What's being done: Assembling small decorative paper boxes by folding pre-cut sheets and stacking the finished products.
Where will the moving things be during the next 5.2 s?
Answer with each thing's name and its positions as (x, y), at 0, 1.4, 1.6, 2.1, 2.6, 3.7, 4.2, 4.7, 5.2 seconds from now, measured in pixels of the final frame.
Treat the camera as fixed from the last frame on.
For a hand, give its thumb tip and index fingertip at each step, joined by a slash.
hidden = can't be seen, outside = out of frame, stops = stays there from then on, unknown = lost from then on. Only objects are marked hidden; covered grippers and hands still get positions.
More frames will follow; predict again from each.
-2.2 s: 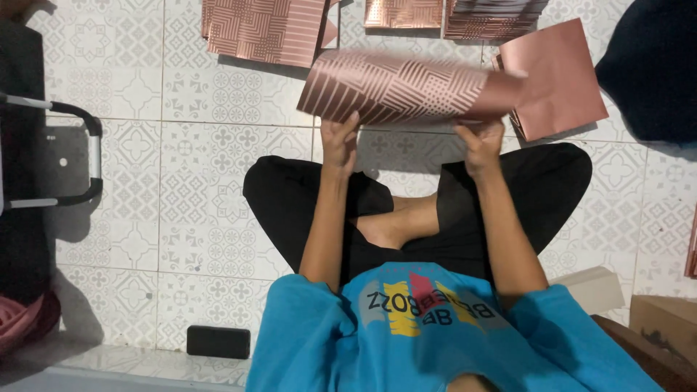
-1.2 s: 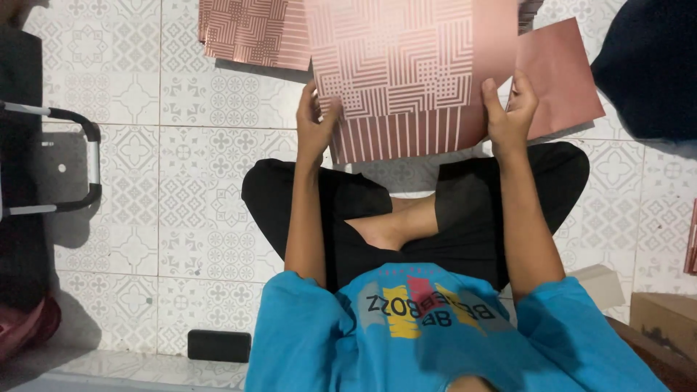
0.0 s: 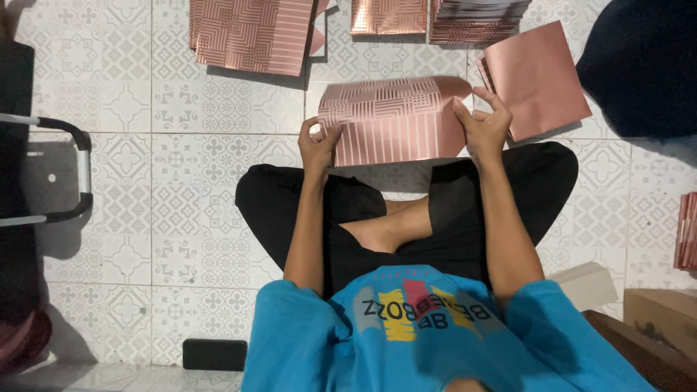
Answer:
rose-gold patterned paper box sheet: (396, 120) (398, 112) (398, 118) (388, 120) (397, 124) (392, 104) (393, 74) (380, 78) (370, 94)
left hand: (338, 125)/(323, 119) (333, 129)/(326, 126) (323, 130)/(325, 128) (331, 136)/(333, 134) (339, 139)/(341, 139) (322, 128)/(325, 120) (336, 120)/(326, 110) (332, 114)/(326, 121) (334, 123)/(313, 123)
right hand: (455, 103)/(476, 89) (477, 97)/(466, 94) (499, 104)/(467, 94) (461, 109)/(459, 107) (472, 121)/(471, 88) (467, 105)/(469, 102) (457, 108)/(471, 95) (436, 101)/(449, 85) (381, 144)/(374, 127)

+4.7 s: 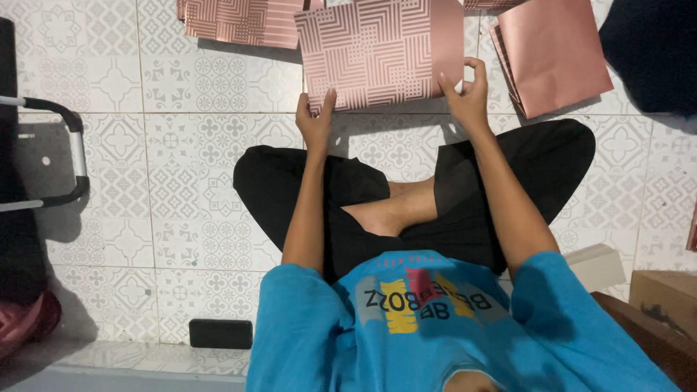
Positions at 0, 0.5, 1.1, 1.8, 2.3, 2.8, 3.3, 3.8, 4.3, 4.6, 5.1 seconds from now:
rose-gold patterned paper box sheet: (383, 52) (373, 70) (371, 72) (374, 75) (379, 63) (381, 60) (378, 56) (390, 62) (393, 55) stops
left hand: (332, 93)/(326, 101) (334, 102)/(312, 102) (360, 117)/(360, 108) (372, 136)/(379, 123) (386, 146)/(378, 113) (387, 147)/(380, 111) (395, 155)/(384, 113) (392, 156)/(385, 122) (382, 132)/(373, 112) (351, 126)/(346, 114) (335, 123)/(319, 110)
right hand: (444, 78)/(459, 61) (384, 125)/(377, 106) (386, 117)/(380, 97) (391, 123)/(383, 115) (403, 131)/(394, 111) (457, 114)/(447, 106) (455, 109)/(457, 102) (408, 111)/(401, 99) (395, 105)/(385, 91) stops

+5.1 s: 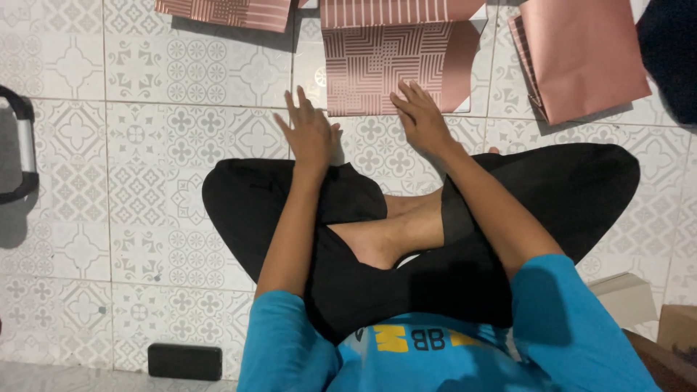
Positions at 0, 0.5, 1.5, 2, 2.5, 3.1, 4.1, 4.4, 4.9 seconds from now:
rose-gold patterned paper box sheet: (400, 54) (396, 54) (422, 83) (396, 84) (388, 84) (385, 75) (381, 72) (388, 73) (383, 79)
left hand: (335, 127)/(317, 112) (388, 136)/(381, 115) (384, 122)/(379, 122) (334, 97)/(334, 89) (328, 92)/(332, 82) (323, 89)/(324, 86) (315, 88)/(318, 84) (333, 88)/(328, 81) (324, 88)/(322, 82)
right hand: (398, 111)/(389, 95) (408, 112)/(412, 88) (397, 122)/(395, 115) (423, 98)/(423, 73) (426, 92)/(432, 68) (438, 80)/(443, 75) (451, 74)/(446, 73) (453, 72)/(449, 72) (447, 78)/(443, 78)

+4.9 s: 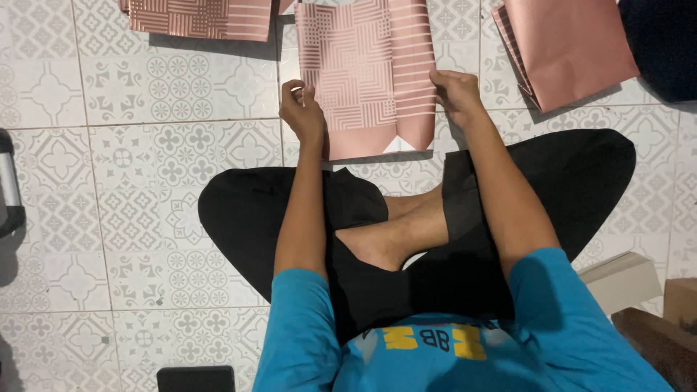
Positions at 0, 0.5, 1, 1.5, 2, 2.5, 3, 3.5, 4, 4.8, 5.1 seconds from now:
left hand: (308, 91)/(305, 85) (350, 96)/(316, 75) (364, 101)/(321, 75) (418, 77)/(399, 55) (413, 83)/(401, 51) (412, 82)/(398, 53) (412, 80)/(396, 55) (417, 81)/(399, 56) (319, 108)/(298, 90) (357, 108)/(332, 81) (358, 106)/(333, 78)
right hand: (433, 74)/(429, 73) (403, 76)/(416, 53) (416, 106)/(421, 80) (418, 103)/(424, 80) (418, 70)/(425, 26) (424, 61)/(427, 12) (426, 129)/(426, 67) (430, 153)/(438, 77) (427, 136)/(438, 73) (371, 136)/(373, 101) (409, 127)/(417, 99)

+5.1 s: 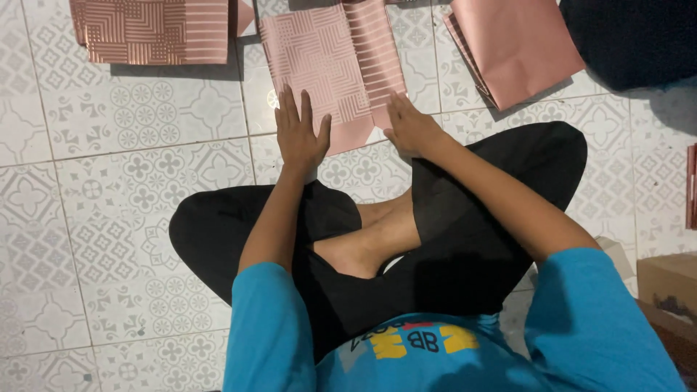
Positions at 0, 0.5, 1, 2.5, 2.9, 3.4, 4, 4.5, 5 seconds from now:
rose-gold patterned paper box sheet: (335, 78) (339, 74) (348, 76) (354, 73) (352, 79) (356, 84) (361, 87) (367, 83) (368, 83)
left hand: (331, 116)/(305, 92) (333, 112)/(306, 89) (303, 98)/(285, 98) (324, 101)/(309, 92) (319, 92)/(308, 86) (322, 104)/(310, 99) (340, 105)/(325, 113) (336, 109)/(331, 108) (334, 113)/(331, 109)
right hand: (384, 132)/(390, 104) (401, 123)/(417, 103) (413, 69)/(417, 66) (392, 77)/(393, 65) (393, 65)/(390, 70) (391, 78)/(398, 73) (385, 93)/(407, 57) (349, 123)/(334, 106) (344, 99)/(330, 64)

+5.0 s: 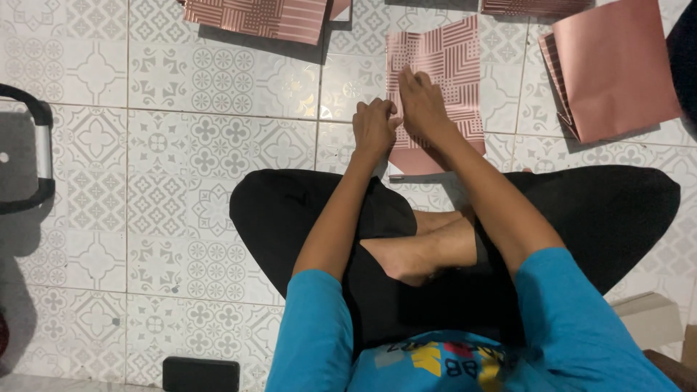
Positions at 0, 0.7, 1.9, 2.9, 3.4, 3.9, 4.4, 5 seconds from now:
rose-gold patterned paper box sheet: (436, 98) (428, 107) (432, 112) (428, 110) (432, 109) (431, 109) (435, 100) (456, 78)
left hand: (395, 121)/(393, 116) (378, 121)/(389, 94) (401, 134)/(406, 100) (435, 129)/(435, 98) (433, 124)/(434, 94) (437, 123)/(436, 95) (414, 97)/(386, 76) (390, 77)/(391, 55)
right hand: (406, 109)/(402, 72) (399, 113)/(393, 73) (443, 147)/(447, 125) (445, 70)/(455, 32) (447, 145)/(442, 94) (444, 193)/(435, 135) (461, 118)/(469, 104) (505, 98)/(541, 47)

